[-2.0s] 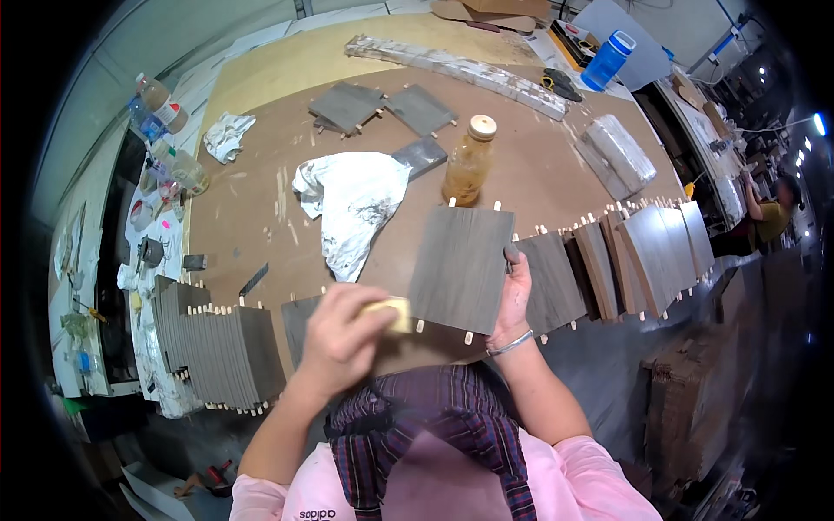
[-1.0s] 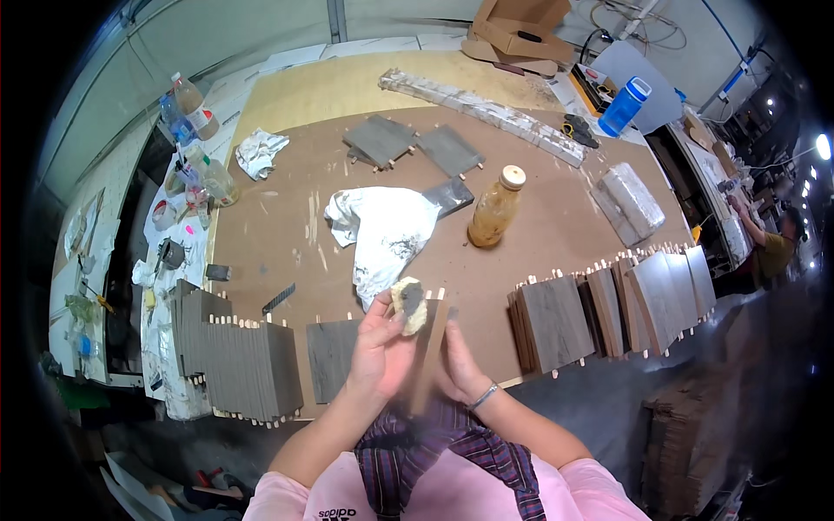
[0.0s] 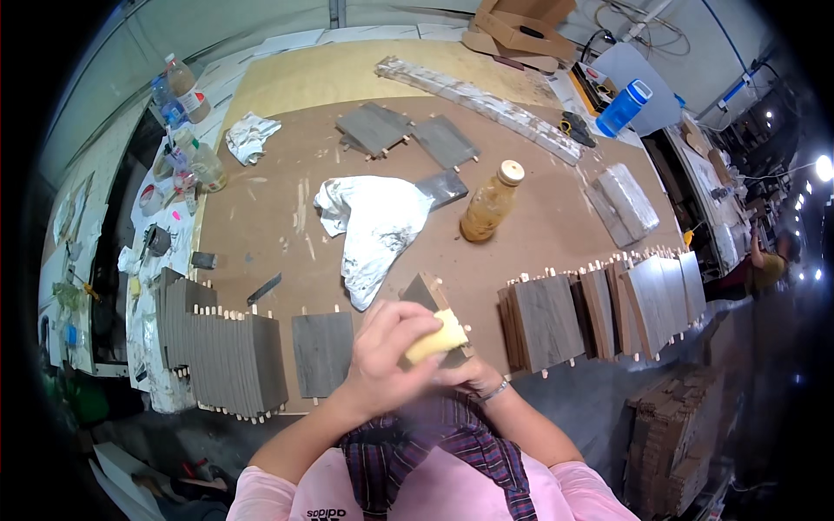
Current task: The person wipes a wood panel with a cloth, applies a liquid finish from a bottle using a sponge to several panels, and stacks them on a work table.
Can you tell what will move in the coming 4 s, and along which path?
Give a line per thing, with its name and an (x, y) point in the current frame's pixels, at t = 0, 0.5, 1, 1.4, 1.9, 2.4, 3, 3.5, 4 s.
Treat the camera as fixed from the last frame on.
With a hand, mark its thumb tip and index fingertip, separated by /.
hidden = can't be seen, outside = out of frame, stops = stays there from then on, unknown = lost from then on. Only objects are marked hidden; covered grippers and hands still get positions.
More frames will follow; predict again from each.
yellow sponge with gray stain: (437, 337) (384, 308) (406, 346) (358, 324) (404, 312) (411, 333) (399, 331) (423, 351) (463, 363)
gray wood panel with dowels: (434, 317) (455, 321) (464, 312) (474, 314) (448, 346) (466, 329) (549, 327) (549, 310) (545, 352)
left hand: (425, 341)/(422, 313) (384, 325)/(382, 296) (400, 358)/(422, 346) (351, 337)/(366, 319) (389, 326)/(405, 302) (396, 349)/(398, 311) (387, 342)/(393, 313) (409, 362)/(418, 332) (465, 368)/(490, 319)
right hand: (434, 380)/(425, 298) (521, 283)/(445, 268) (519, 278)/(458, 268) (532, 279)/(468, 264) (474, 312)/(452, 296) (503, 308)/(483, 286) (533, 323)/(552, 269) (532, 311)/(570, 277) (530, 375)/(563, 319)

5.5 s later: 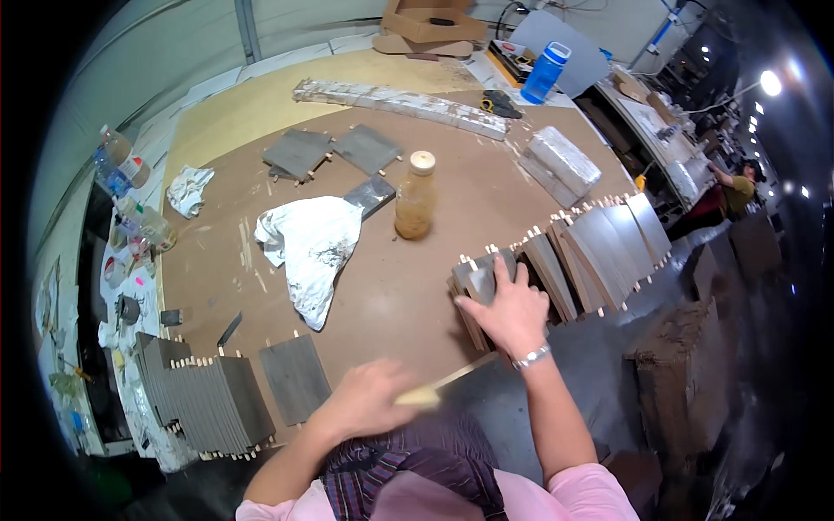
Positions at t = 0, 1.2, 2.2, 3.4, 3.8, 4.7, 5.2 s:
yellow sponge with gray stain: (418, 399) (209, 438) (285, 383) (326, 347) (326, 341) (328, 373) (294, 325)
gray wood panel with dowels: (296, 379) (294, 379) (304, 385) (342, 385) (350, 387) (376, 390) (381, 396)
left hand: (407, 405)/(420, 382) (214, 453)/(200, 427) (272, 393)/(277, 365) (321, 356)/(312, 330) (313, 357)/(306, 332) (321, 390)/(320, 368) (300, 345)/(292, 323)
right hand: (464, 304)/(501, 256) (282, 408)/(263, 380) (377, 359)/(325, 361) (416, 359)/(356, 358) (429, 350)/(354, 348) (417, 389)/(397, 343) (419, 404)/(404, 358)

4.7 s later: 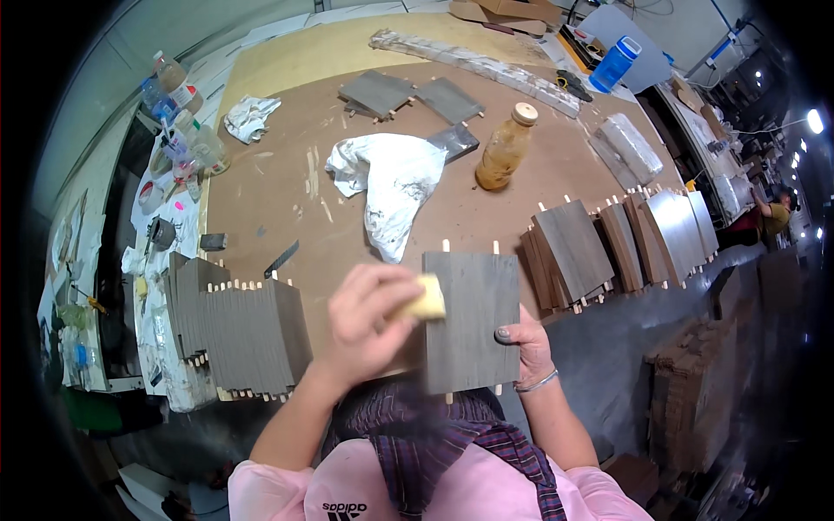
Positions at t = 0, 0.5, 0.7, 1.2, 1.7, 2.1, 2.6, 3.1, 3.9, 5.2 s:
yellow sponge with gray stain: (421, 298) (389, 243) (447, 285) (489, 296) (438, 268) (487, 340) (493, 348) (423, 288) (489, 350) (516, 331)
gray wood panel with dowels: (472, 322) (475, 328) (471, 330) (474, 329) (480, 318) (492, 294) (493, 296) (479, 304) (481, 302) (493, 306)
left hand: (405, 319)/(415, 291) (389, 267)/(390, 238) (447, 297)/(437, 265) (478, 305)/(472, 274) (444, 280)/(434, 255) (474, 353)/(497, 336) (471, 351)/(501, 343) (409, 296)/(415, 265) (481, 366)/(499, 343) (505, 339)/(511, 308)
right hand: (501, 330)/(480, 284) (501, 347)/(486, 300) (480, 350)/(483, 301) (466, 347)/(477, 300) (515, 322)/(489, 293) (541, 270)/(483, 255) (546, 275)/(500, 259) (533, 291)/(501, 278) (522, 287)/(466, 275) (514, 371)/(487, 311)

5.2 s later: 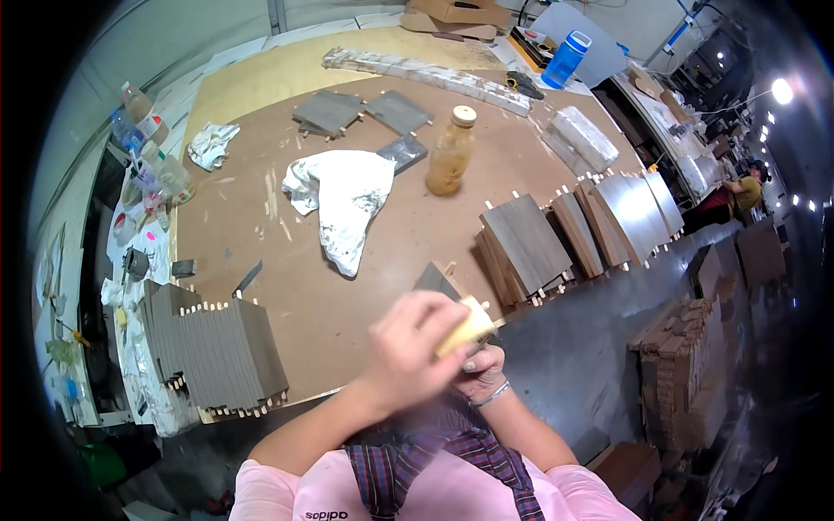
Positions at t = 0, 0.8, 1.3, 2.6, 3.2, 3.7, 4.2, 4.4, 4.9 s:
yellow sponge with gray stain: (464, 327) (327, 296) (311, 309) (311, 309) (311, 309) (311, 309) (311, 309) (311, 309) (309, 318)
gray wood panel with dowels: (450, 307) (448, 348) (411, 362) (536, 244) stops
left hand: (456, 337)/(457, 304) (316, 290)/(313, 286) (381, 273)/(374, 238) (489, 244)/(478, 243) (497, 238)/(487, 236) (443, 257)/(436, 251) (364, 343)/(360, 322) (262, 375)/(260, 360) (272, 373)/(259, 353)
right hand: (474, 369)/(443, 312) (501, 341)/(436, 302) (471, 336)/(419, 328) (562, 309)/(565, 292) (550, 303)/(553, 283) (524, 338)/(524, 334) (408, 346)/(403, 335) (334, 325)/(329, 303) (319, 323)/(311, 310)

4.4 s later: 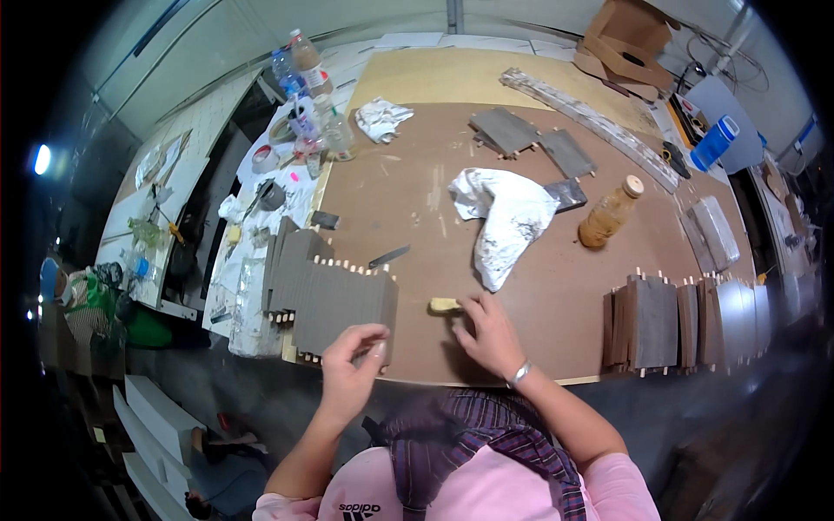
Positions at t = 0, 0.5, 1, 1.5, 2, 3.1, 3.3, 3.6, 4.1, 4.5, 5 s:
yellow sponge with gray stain: (446, 306) (440, 312) (327, 308) (357, 317) (450, 280) (502, 239) (533, 299) (496, 349) (530, 329) (567, 378) (563, 337)
gray wood panel with dowels: (390, 313) (390, 313) (390, 313) (418, 327) (503, 328) (541, 346) (564, 326) (586, 308) (577, 322) (545, 310) (529, 319)
left hand: (384, 346)/(388, 333) (394, 348)/(390, 326) (315, 317)/(321, 303) (341, 328)/(351, 307) (434, 291)/(450, 269) (490, 262)/(502, 226) (506, 313)/(530, 279) (480, 359)/(503, 328) (519, 343)/(529, 313) (545, 382)/(573, 366) (542, 340)/(568, 325)
right hand: (460, 326)/(464, 307) (447, 320)/(445, 306) (393, 322)/(407, 309) (424, 328)/(420, 313) (541, 330)/(509, 314) (562, 350)/(555, 315) (581, 334)/(578, 299) (603, 318)/(604, 289) (638, 308)/(578, 273) (587, 296)/(538, 283) (568, 307)/(522, 301)

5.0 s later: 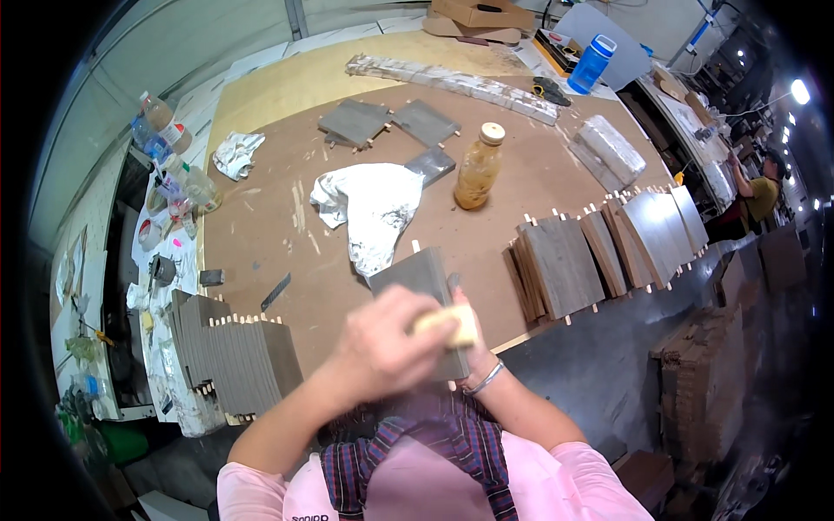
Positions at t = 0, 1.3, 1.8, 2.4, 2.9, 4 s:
yellow sponge with gray stain: (447, 326) (376, 265) (442, 311) (453, 343) (405, 314) (395, 324)
gray wood panel with dowels: (421, 310) (428, 326) (449, 289) (456, 281) (472, 279) (432, 308)
left hand: (428, 334)/(445, 313) (381, 280)/(372, 255) (426, 331)/(432, 300) (432, 354)/(451, 336) (380, 327)/(398, 307) (377, 333)/(400, 303)
right hand: (457, 283)/(406, 295) (470, 321)/(416, 293) (499, 261)/(440, 252) (519, 252)/(453, 237) (535, 253)/(468, 229) (483, 274)/(446, 263)

